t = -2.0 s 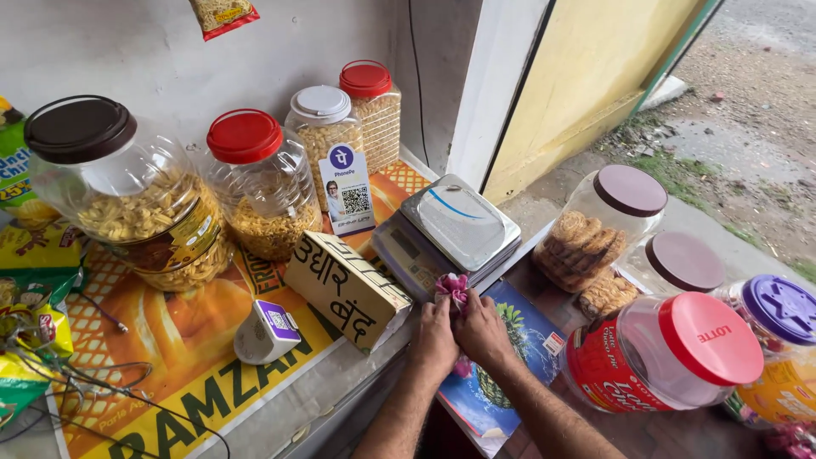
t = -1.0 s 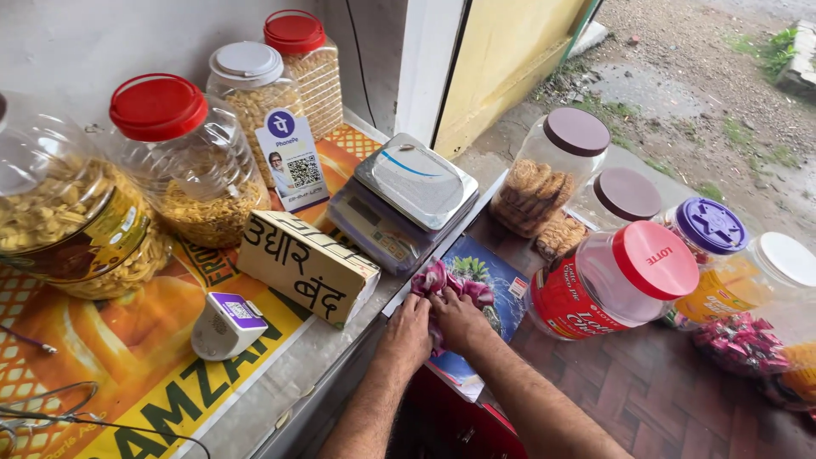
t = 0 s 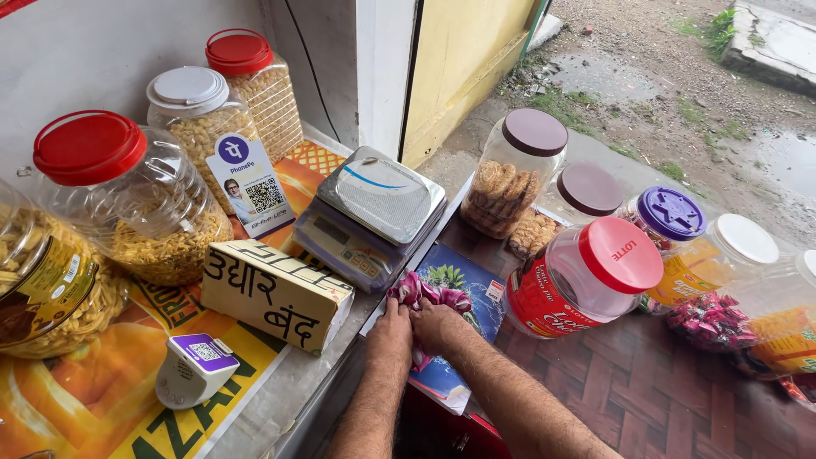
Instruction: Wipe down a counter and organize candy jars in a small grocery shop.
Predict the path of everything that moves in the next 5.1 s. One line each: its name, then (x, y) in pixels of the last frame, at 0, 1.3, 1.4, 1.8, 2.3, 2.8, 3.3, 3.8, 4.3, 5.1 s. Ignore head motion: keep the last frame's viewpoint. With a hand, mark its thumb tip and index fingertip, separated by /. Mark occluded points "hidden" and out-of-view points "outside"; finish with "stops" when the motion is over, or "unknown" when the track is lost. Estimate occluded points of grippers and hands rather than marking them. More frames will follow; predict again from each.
right hand: (427, 343)/(414, 317) (426, 332)/(419, 326) (426, 331)/(420, 325) (430, 330)/(416, 321) (432, 334)/(417, 323) (424, 336)/(413, 323) (420, 337)/(412, 324) (410, 339)/(408, 331) (408, 347)/(409, 336) (413, 340)/(410, 324)

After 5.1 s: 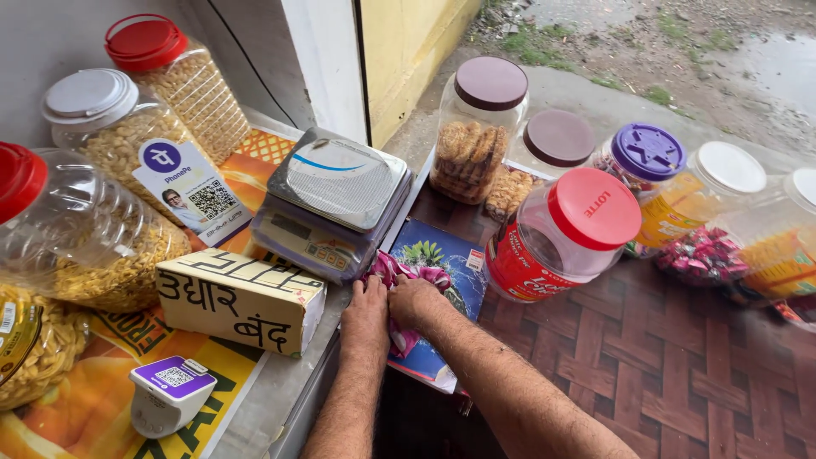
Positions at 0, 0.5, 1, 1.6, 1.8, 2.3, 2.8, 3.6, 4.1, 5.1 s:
pink and white cloth: (403, 279) (404, 276) (396, 279) (299, 310) (288, 320) (320, 314) (338, 273) (328, 260) (209, 302) (220, 289)
cardboard sign with Hindi writing: (238, 302) (238, 302) (238, 302) (217, 308) (220, 309) (238, 314) (249, 319) (240, 331) (271, 278) (263, 306)
left hand: (372, 329)/(376, 290) (374, 328)/(376, 289) (365, 320)/(368, 289) (226, 275)/(193, 265) (184, 274)/(119, 269) (148, 279)/(141, 271) (149, 294)/(163, 280) (157, 332)/(171, 306) (161, 302)/(170, 293) (236, 327)/(188, 284)
right hand: (400, 320)/(396, 304) (398, 318)/(400, 303) (397, 309)/(385, 287) (300, 315)/(310, 276) (290, 327)/(293, 279) (319, 300)/(324, 287) (334, 286)/(346, 260) (333, 279)/(327, 242) (188, 366)/(165, 317) (204, 272)/(204, 260)

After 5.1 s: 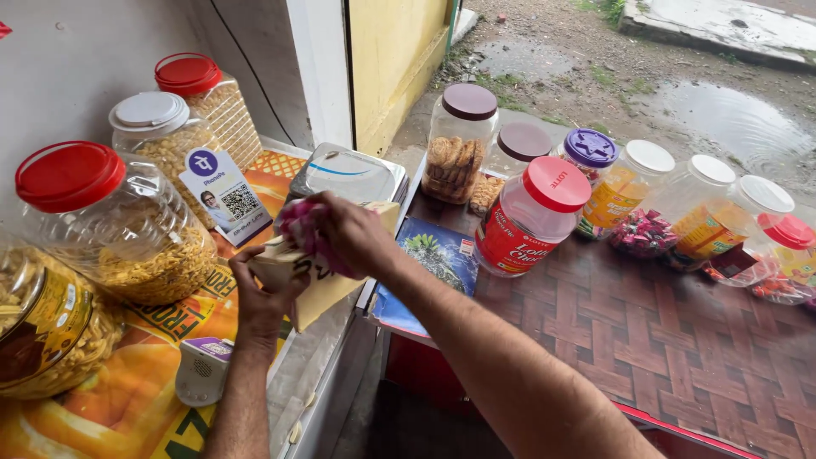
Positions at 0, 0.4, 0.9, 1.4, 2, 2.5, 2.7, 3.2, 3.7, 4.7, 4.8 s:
pink and white cloth: (307, 233) (340, 227) (403, 217) (498, 230) (659, 330) (731, 378) (733, 413) (714, 360) (666, 394) (671, 361) (661, 362)
cardboard sign with Hindi writing: (321, 265) (337, 255) (358, 261) (404, 279) (551, 300) (590, 328) (596, 320) (574, 315) (577, 307) (645, 305) (643, 309)
left hand: (305, 277)/(261, 247) (318, 279)/(271, 233) (341, 278)/(298, 214) (389, 276)/(355, 245) (566, 343)/(549, 316) (611, 378)/(595, 356) (602, 379)/(634, 377) (601, 378)/(582, 353) (598, 338)/(552, 331) (646, 321)/(601, 292) (636, 327)/(597, 302)
right hand: (300, 216)/(292, 212) (261, 237)/(252, 217) (307, 227)/(299, 214) (420, 225)/(419, 202) (622, 356)/(637, 314) (682, 421)/(690, 389) outside/(680, 441) (688, 409)/(693, 365) (664, 366)/(656, 351) (666, 357)/(671, 310) (662, 357)/(666, 314)

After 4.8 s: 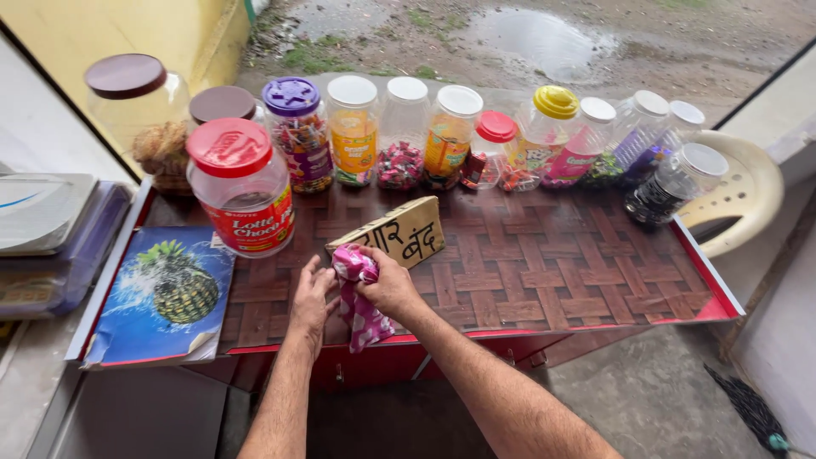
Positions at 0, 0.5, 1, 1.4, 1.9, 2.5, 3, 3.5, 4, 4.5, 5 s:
pink and white cloth: (361, 293) (302, 332) (170, 404) (52, 425) outside outside outside outside outside outside outside
left hand: (329, 269)/(312, 255) (293, 322)/(289, 315) (144, 385)/(148, 370) (21, 424)/(30, 402) outside outside outside outside outside outside outside
right hand: (356, 289)/(362, 247) (304, 305)/(288, 291) (138, 392)/(160, 350) (38, 440)/(36, 390) outside outside outside outside outside outside outside

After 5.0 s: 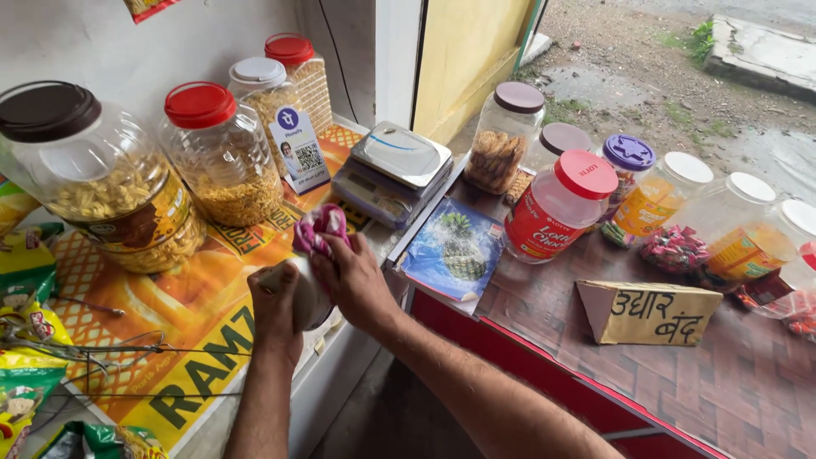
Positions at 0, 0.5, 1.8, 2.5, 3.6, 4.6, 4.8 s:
pink and white cloth: (320, 229) (315, 233) (307, 247) (336, 229) (335, 266) (439, 293) (475, 296)
white and purple QR payment speaker: (300, 291) (300, 286) (279, 264) (314, 260) (294, 255) (410, 263) (446, 268)
left hand: (290, 266)/(271, 264) (297, 269)/(289, 255) (274, 254)/(282, 243) (300, 233)/(295, 241) (299, 237)/(270, 223) (431, 293)/(403, 235) (463, 301)/(441, 240)
right hand: (311, 260)/(317, 237) (316, 253)/(318, 230) (297, 284)/(301, 265) (325, 228)/(333, 224) (342, 246)/(339, 258) (439, 285)/(442, 269) (467, 292)/(474, 275)

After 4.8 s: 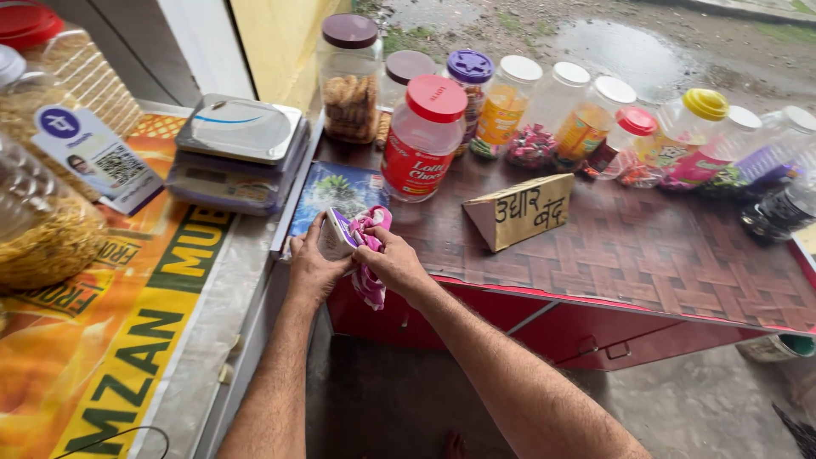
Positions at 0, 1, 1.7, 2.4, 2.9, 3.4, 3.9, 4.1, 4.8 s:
pink and white cloth: (370, 252) (514, 219) (492, 214) (486, 205) (475, 192) (379, 224) (289, 243) (254, 241) (228, 236)
white and purple QR payment speaker: (334, 235) (481, 217) (460, 218) (453, 205) stops
left hand: (361, 261)/(319, 209) (503, 246)/(469, 199) (475, 243)/(452, 200) (459, 233)/(440, 208) (441, 200)/(431, 206) (374, 222)/(369, 216) (280, 256)/(277, 233) (249, 253)/(241, 249) (219, 219)/(212, 224)
right hand: (359, 252)/(363, 232) (505, 225)/(505, 213) (485, 226)/(483, 209) (487, 220)/(483, 197) (482, 193)/(490, 172) (394, 219)/(386, 204) (291, 250)/(283, 243) (263, 249)/(256, 240) (218, 232)/(226, 224)

